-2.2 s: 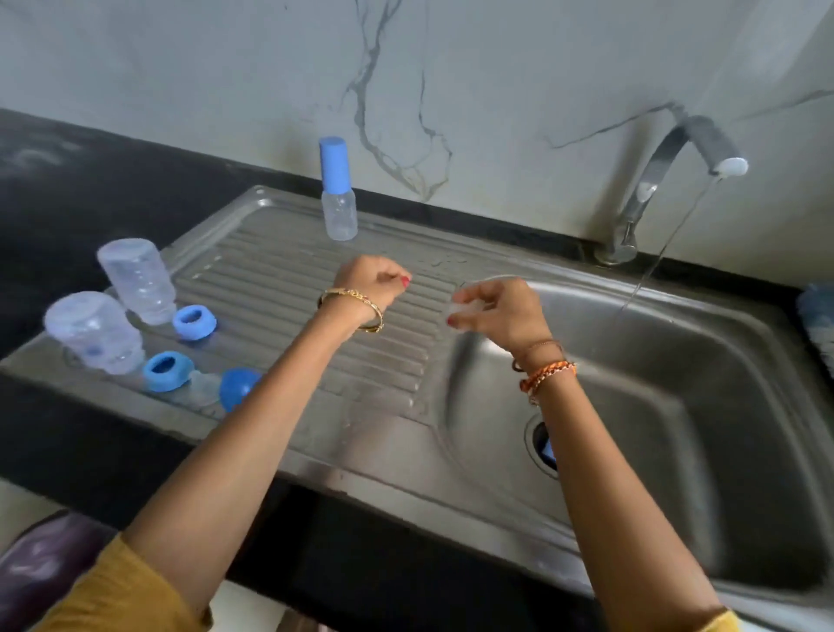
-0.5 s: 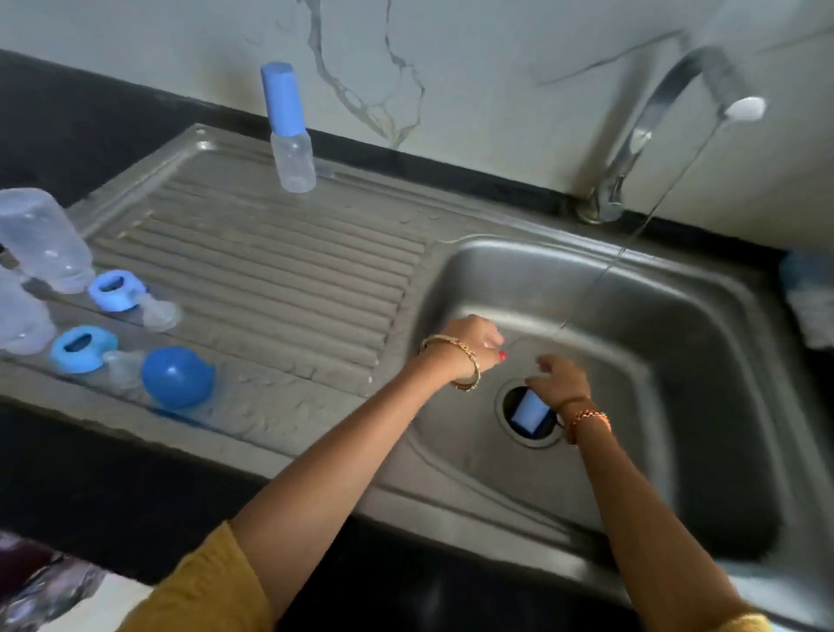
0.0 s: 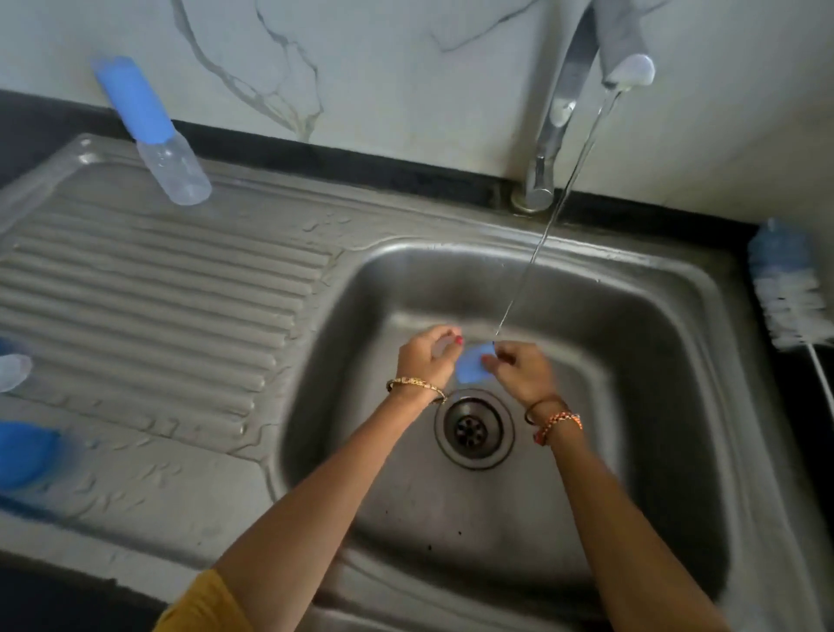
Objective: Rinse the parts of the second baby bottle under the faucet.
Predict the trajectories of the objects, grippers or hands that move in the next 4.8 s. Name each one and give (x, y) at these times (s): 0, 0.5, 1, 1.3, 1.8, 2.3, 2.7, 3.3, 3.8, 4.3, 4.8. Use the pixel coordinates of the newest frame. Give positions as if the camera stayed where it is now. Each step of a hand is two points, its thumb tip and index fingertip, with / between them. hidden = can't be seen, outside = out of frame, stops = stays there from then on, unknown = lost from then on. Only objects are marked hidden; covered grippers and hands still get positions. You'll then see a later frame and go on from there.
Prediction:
light blue bottle cap: (474, 364) (499, 305) (515, 275) (504, 295) (523, 285) (520, 289) (516, 281) (532, 273) (504, 298) (536, 287) (535, 285)
left hand: (458, 339)/(457, 334) (483, 276)/(496, 306) (509, 260)/(525, 272) (495, 270)/(506, 281) (496, 263)/(511, 277) (502, 256)/(510, 277) (497, 272)/(510, 273) (530, 257)/(525, 264) (516, 317)/(498, 282) (489, 302)/(507, 283) (495, 314)/(503, 299)
right hand: (483, 360)/(485, 368) (513, 287)/(507, 318) (504, 273)/(509, 295) (514, 268)/(499, 292) (516, 289)/(532, 284) (522, 258)/(544, 263) (501, 275)/(512, 255) (534, 281)/(536, 261) (506, 278)/(502, 275) (530, 266)/(525, 261) (511, 295)/(528, 266)

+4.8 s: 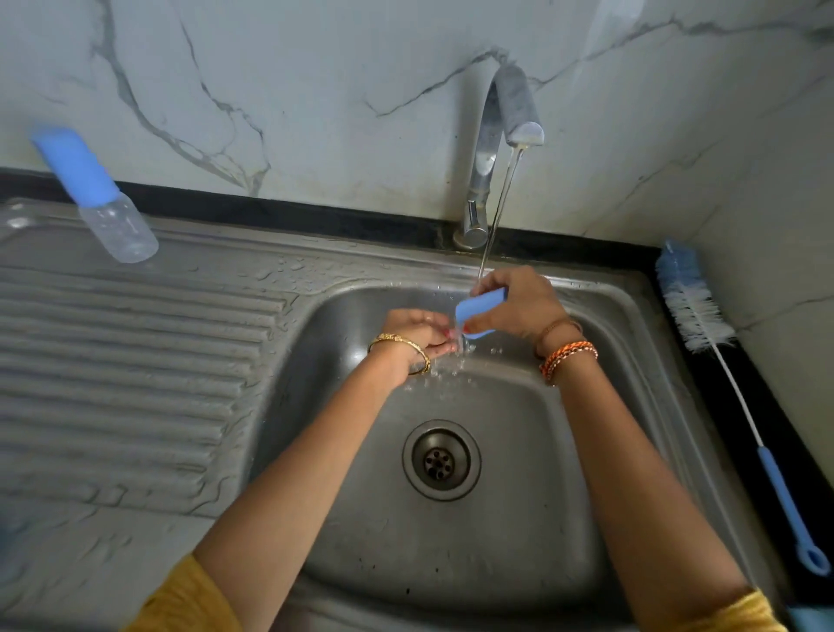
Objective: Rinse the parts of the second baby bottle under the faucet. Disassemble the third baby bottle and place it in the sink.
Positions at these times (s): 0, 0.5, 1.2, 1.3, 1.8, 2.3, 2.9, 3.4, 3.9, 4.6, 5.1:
light blue bottle cap: (480, 313) (481, 448) outside outside outside outside stops
left hand: (447, 343)/(452, 328) (376, 427)/(390, 420) outside outside outside outside (412, 366)/(412, 349) (447, 313)/(448, 307) (461, 324)/(464, 315) (346, 333)/(342, 306) (110, 210)/(69, 203)
right hand: (460, 324)/(472, 296) (461, 447)/(467, 417) outside outside outside (56, 417)/(50, 357) (457, 400)/(456, 376) (461, 208)/(492, 236) (469, 237)/(473, 257) (387, 357)/(398, 309) (114, 197)/(154, 157)

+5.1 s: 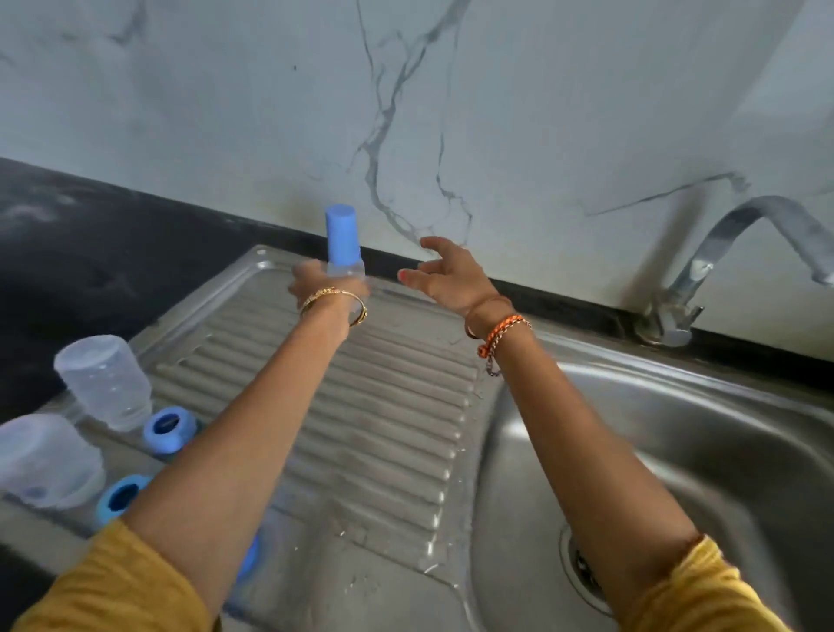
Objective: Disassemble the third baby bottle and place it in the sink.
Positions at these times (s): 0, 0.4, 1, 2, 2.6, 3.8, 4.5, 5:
light blue bottle cap: (343, 232) (343, 232) (378, 218) (656, 580) (650, 548) outside stops
clear baby bottle body: (348, 276) (348, 276) (361, 269) (597, 521) (585, 533) (619, 527) (602, 519) (594, 518)
blue screw ring: (344, 259) (344, 259) (368, 246) (629, 554) (626, 539) (680, 557) (652, 539) (646, 544)
left hand: (368, 274)/(335, 264) (355, 294)/(311, 269) (378, 281)/(351, 253) (561, 512)/(628, 496) (596, 585)/(585, 521) (644, 557)/(618, 497) (595, 467)/(598, 499) (589, 464)/(581, 487)
right hand: (397, 271)/(418, 239) (327, 247)/(368, 207) (361, 219)/(388, 199) (618, 607)/(621, 566) (658, 579)/(642, 539) (645, 595)/(653, 583) (633, 565)/(653, 555) (623, 571)/(618, 515)

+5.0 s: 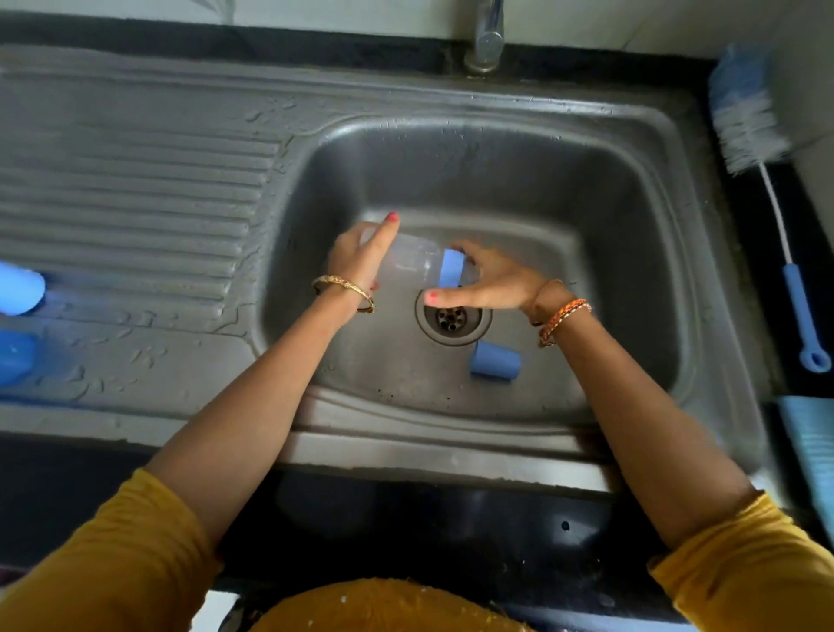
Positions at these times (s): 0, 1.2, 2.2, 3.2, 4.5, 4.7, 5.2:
clear baby bottle body: (405, 261) (379, 350) (421, 277) stops
blue screw ring: (451, 270) (470, 255) (440, 175) (465, 186) (475, 207) (480, 230) (502, 300)
clear bottle nipple: (469, 272) hidden (435, 191) (473, 186) (456, 185) (435, 196) (405, 282)
left hand: (394, 210)/(393, 237) (405, 318)/(388, 296) (430, 173)/(427, 147) (469, 186)/(469, 164) (456, 188)/(459, 179) (440, 197)/(432, 182) (414, 302)/(415, 288)
right hand: (415, 291)/(436, 255) (443, 268)/(461, 238) (441, 197)/(432, 184) (476, 196)/(457, 191) (474, 211)/(473, 186) (465, 235)/(465, 207) (508, 291)/(513, 284)

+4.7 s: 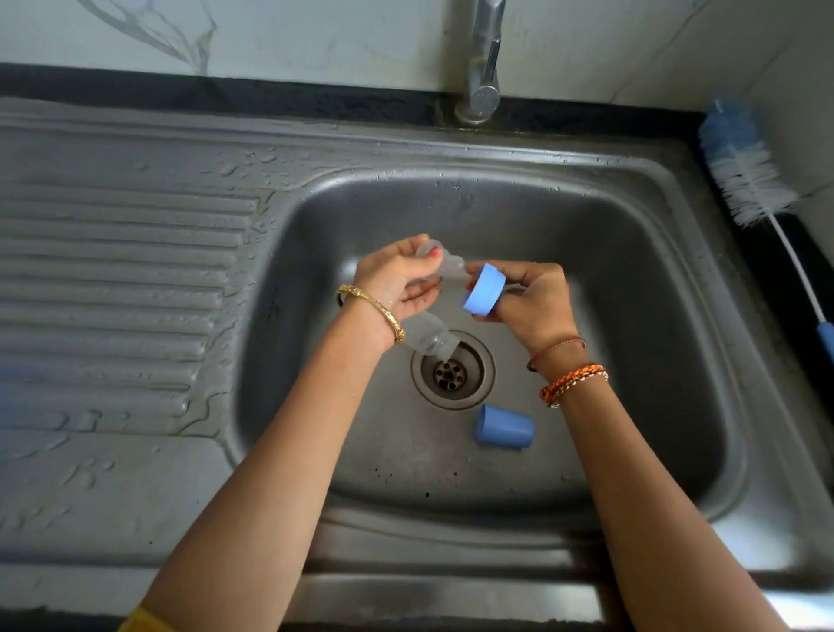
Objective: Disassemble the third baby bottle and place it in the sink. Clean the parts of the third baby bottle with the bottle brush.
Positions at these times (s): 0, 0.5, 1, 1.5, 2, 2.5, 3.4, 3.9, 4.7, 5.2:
clear baby bottle body: (430, 335) (430, 335) (430, 335) (430, 335) (430, 335) (418, 337) (439, 302) (348, 212) (251, 145) (285, 143)
blue screw ring: (485, 289) (507, 359) (504, 390) stops
clear bottle nipple: (442, 261) (405, 350) (380, 412) hidden hidden hidden (404, 416) hidden hidden hidden
blue and white bottle brush: (788, 253) (788, 253) (788, 253) (788, 253) (788, 253) (777, 255) (624, 263) (593, 268) (533, 274) (488, 266)
left hand: (442, 257)/(433, 241) (413, 366)/(411, 349) (403, 401)/(390, 382) (436, 350)/(424, 333) (487, 344)/(487, 303) (443, 357)/(466, 316) (442, 322)/(409, 287) (327, 185)/(299, 197) (236, 91)/(219, 105) (265, 84)/(238, 98)
right hand: (470, 295)/(468, 265) (514, 349)/(517, 340) (513, 376)/(526, 360) (493, 366)/(503, 334) (689, 311)/(722, 262) (767, 343)/(814, 297) (701, 301)/(694, 302) (672, 302)/(675, 314) (623, 305)/(609, 315) (550, 303)/(549, 322)

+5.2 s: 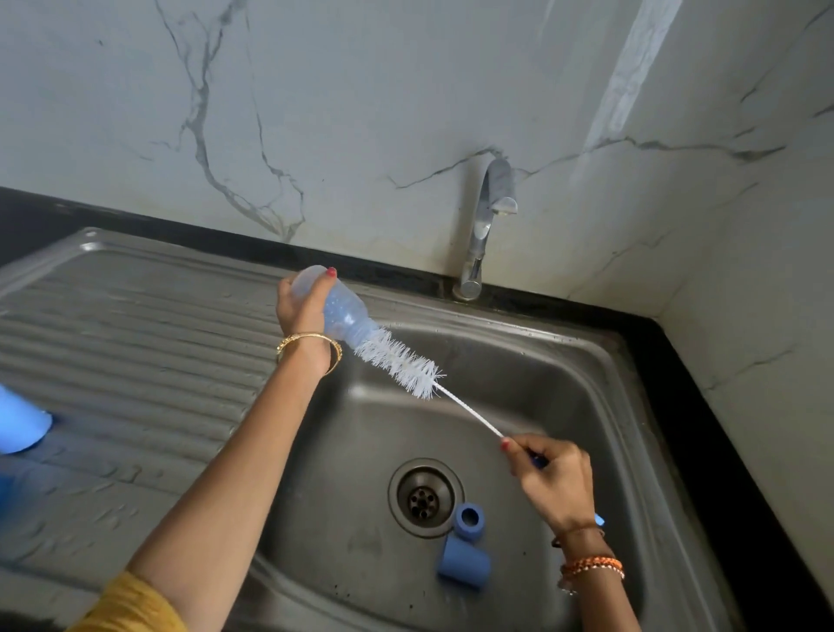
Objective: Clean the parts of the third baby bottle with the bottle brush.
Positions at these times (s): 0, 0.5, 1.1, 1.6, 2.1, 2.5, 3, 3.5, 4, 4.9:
clear baby bottle body: (332, 306) (318, 297) (301, 214) (334, 185) (317, 232) (335, 224) (337, 217) (329, 226) (325, 254) (322, 283)
blue and white bottle brush: (460, 404) (460, 376) (377, 368) (407, 347) (425, 358) (424, 357) (403, 374) (418, 371) (429, 358) (428, 371)
left hand: (329, 269)/(311, 274) (292, 261)/(300, 288) (290, 165)/(307, 181) (328, 142)/(347, 161) (323, 163)/(319, 192) (319, 175)/(329, 191) (313, 173)/(332, 185) (298, 166)/(321, 188) (302, 196)/(314, 216) (271, 221)/(304, 218)
right hand: (502, 440)/(499, 455) (540, 418)/(547, 426) (434, 443)/(430, 482) (440, 445)/(449, 480) (487, 422)/(478, 434) (465, 437)/(471, 463) (442, 453)/(437, 485) (446, 453)/(451, 476) (487, 424)/(476, 442) (484, 433)/(486, 457)

